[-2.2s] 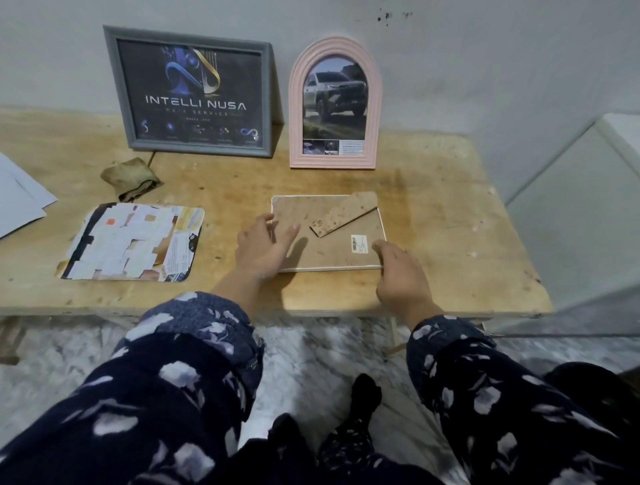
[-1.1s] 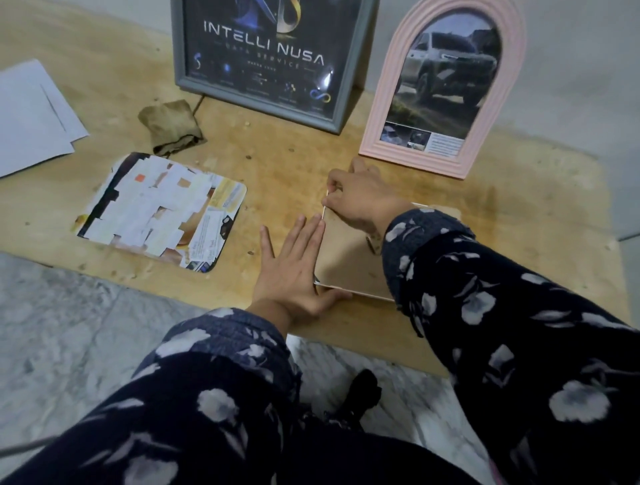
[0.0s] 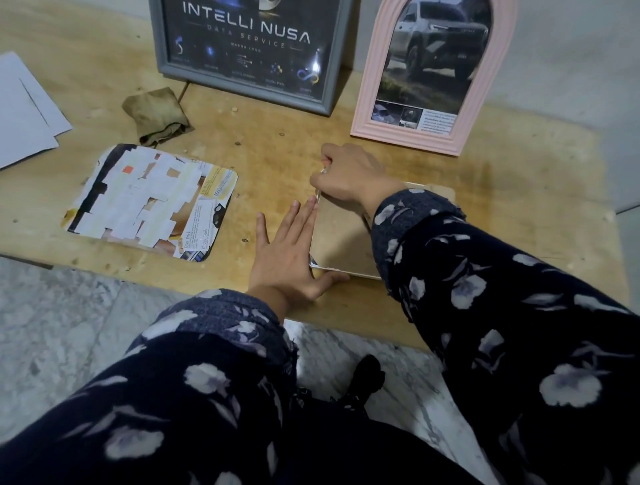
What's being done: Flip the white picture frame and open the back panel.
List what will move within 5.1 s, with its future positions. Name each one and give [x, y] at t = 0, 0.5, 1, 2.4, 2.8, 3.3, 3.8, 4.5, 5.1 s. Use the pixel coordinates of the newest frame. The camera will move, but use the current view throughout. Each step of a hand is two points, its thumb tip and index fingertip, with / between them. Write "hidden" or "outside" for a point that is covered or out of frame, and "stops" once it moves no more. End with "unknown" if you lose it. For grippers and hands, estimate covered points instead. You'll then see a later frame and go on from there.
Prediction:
brown back panel with stand: [368, 227] [370, 226] [369, 226] [379, 223] [376, 220] [376, 205] [494, 230] [497, 261] [525, 253]
dark landscape photo print: hidden hidden hidden hidden hidden hidden [364, 221] [364, 221] [384, 224]
left hand: [349, 269]/[316, 198] [351, 269]/[316, 196] [352, 269]/[318, 198] [349, 268]/[314, 202] [350, 268]/[313, 199] [349, 248]/[315, 189] [497, 247]/[481, 191] [521, 261]/[507, 215] [382, 228]/[348, 180]
right hand: [316, 179]/[324, 170] [320, 178]/[327, 163] [318, 180]/[329, 175] [357, 200]/[357, 159] [404, 240]/[412, 171] [412, 226]/[436, 136] [559, 266]/[617, 192] [563, 285]/[579, 245] [445, 232]/[454, 198]

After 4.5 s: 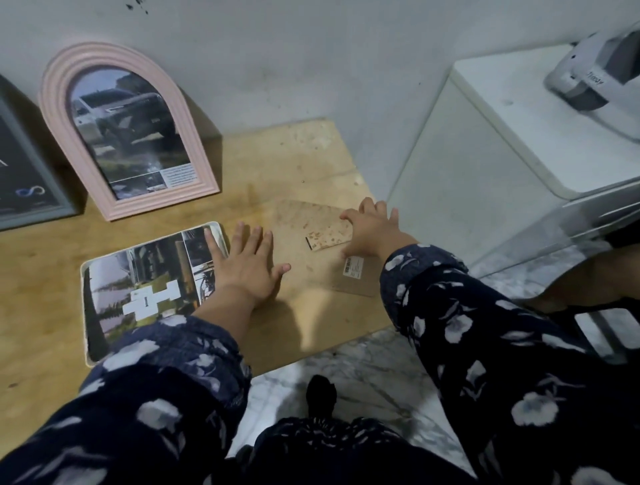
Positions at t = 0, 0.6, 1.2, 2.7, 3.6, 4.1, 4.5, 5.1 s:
brown back panel with stand: [328, 247] [343, 230] stops
dark landscape photo print: [153, 292] [172, 284] [170, 284] outside outside outside stops
left hand: [290, 255]/[269, 222] [147, 296]/[97, 271] [129, 323]/[83, 300] outside outside outside outside outside
right hand: [340, 253]/[341, 214] [208, 268]/[208, 234] [195, 286]/[198, 230] outside outside outside outside outside

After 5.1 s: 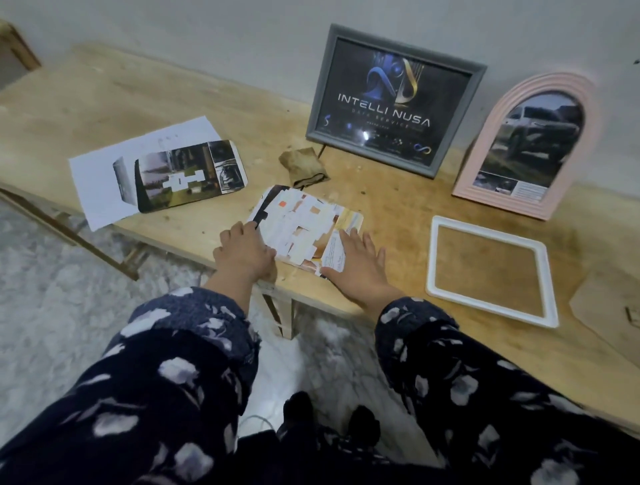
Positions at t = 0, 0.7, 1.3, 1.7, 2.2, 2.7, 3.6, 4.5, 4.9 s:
brown back panel with stand: [612, 310] [612, 310] [612, 310] [612, 310] [612, 310] [588, 310] [570, 284] [457, 248] [451, 257]
car photo with white-patched back: [303, 230] [308, 226] [422, 213] [487, 265] [486, 267] [477, 266] [477, 266] hidden hidden
left hand: [270, 246]/[253, 222] [277, 246]/[257, 219] [389, 236]/[370, 200] [457, 290]/[436, 256] [459, 284]/[436, 263] [568, 301]/[558, 278] [589, 311]/[557, 267] [459, 286]/[431, 250] [458, 291]/[428, 258]
right hand: [322, 265]/[343, 227] [337, 254]/[324, 248] [469, 245]/[475, 220] [540, 289]/[542, 269] [534, 298]/[536, 273] outside outside [555, 301]/[557, 274] [551, 305]/[549, 277]

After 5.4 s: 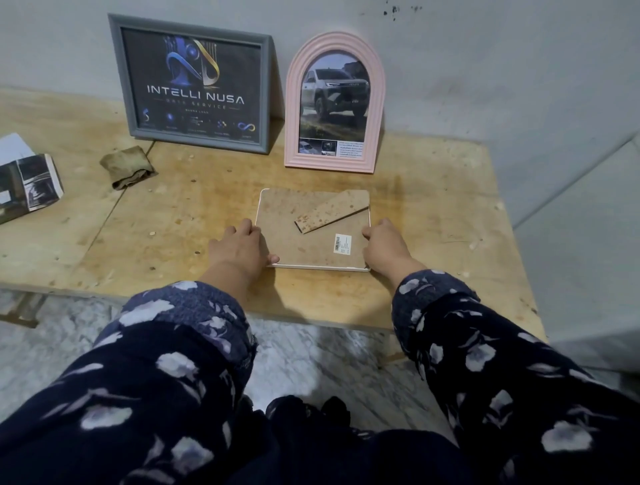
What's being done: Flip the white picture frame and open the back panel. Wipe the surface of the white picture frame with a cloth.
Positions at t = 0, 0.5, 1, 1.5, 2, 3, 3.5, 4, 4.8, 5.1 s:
white picture frame: [313, 230] [313, 230] [313, 230] [313, 230] [314, 229] [307, 171] [315, 220] [315, 232] [316, 221] [316, 221]
brown back panel with stand: [314, 228] [314, 228] [315, 230] [315, 229] [314, 229] [296, 256] [286, 270] hidden hidden hidden
car photo with white-patched back: hidden hidden hidden hidden hidden [308, 171] [316, 218] [315, 230] [314, 221] [314, 221]
left hand: [278, 251]/[257, 232] [263, 240]/[266, 221] [270, 256]/[283, 201] [297, 251]/[286, 202] [296, 252]/[285, 204] [256, 158]/[271, 168] [269, 204]/[274, 214] [266, 205]/[274, 220] [145, 213]/[117, 193] [136, 226]/[101, 193]
right hand: [374, 244]/[365, 235] [364, 249]/[366, 229] [360, 249]/[357, 215] [363, 249]/[354, 214] [337, 223]/[316, 191] [321, 188]/[318, 195] [343, 225]/[332, 229] [366, 240]/[360, 248] [213, 193]/[201, 189] [153, 177]/[145, 167]

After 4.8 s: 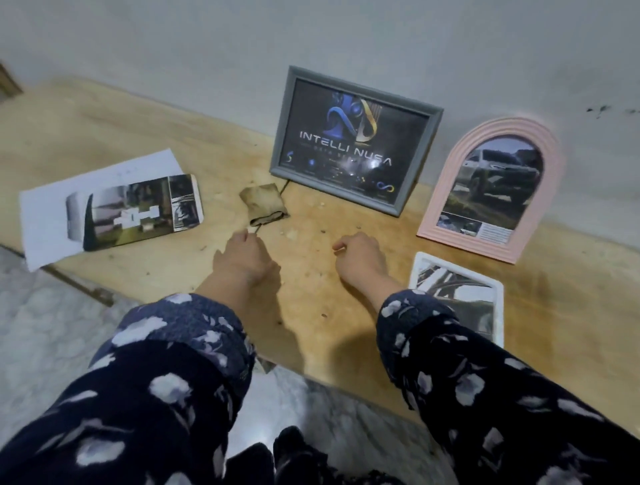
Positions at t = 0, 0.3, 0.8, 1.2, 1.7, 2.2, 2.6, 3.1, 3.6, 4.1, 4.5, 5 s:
small brown cloth: [263, 204] [263, 204] [255, 209] [335, 215] [450, 270] [424, 245] [404, 277] [399, 323] [455, 301] [421, 281] [408, 333] [446, 274]
left hand: [278, 261]/[253, 233] [263, 270]/[235, 227] [259, 269]/[232, 228] [275, 267]/[253, 224] [408, 345]/[382, 289] [421, 363]/[387, 287] [417, 363]/[385, 287] [420, 366]/[384, 286] [420, 371]/[398, 296] [419, 368]/[402, 301] stops
right hand: [349, 256]/[333, 246] [288, 224]/[280, 210] [260, 211]/[263, 220] [342, 217]/[350, 212] [447, 280]/[482, 258] [434, 254]/[426, 237] [420, 292]/[404, 272] [413, 338]/[390, 302] [474, 312]/[454, 310] [436, 292]/[423, 276] [419, 344]/[409, 315] [462, 284]/[447, 279]

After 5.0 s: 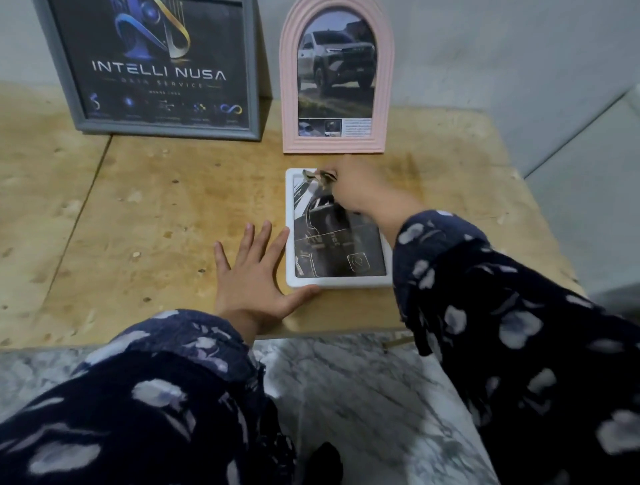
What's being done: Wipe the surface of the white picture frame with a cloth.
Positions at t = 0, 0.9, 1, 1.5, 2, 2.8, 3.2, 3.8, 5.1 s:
small brown cloth: [320, 179] [331, 262] [356, 246] [342, 193] [358, 248] [300, 177] [359, 180] [378, 203] [393, 273]
right hand: [337, 183]/[324, 184] [354, 257]/[344, 261] [372, 241]/[361, 248] [359, 201]/[336, 183] [380, 255]/[352, 239] [314, 184]/[293, 168] [362, 177]/[357, 171] [399, 217]/[374, 187] [409, 294]/[398, 252]

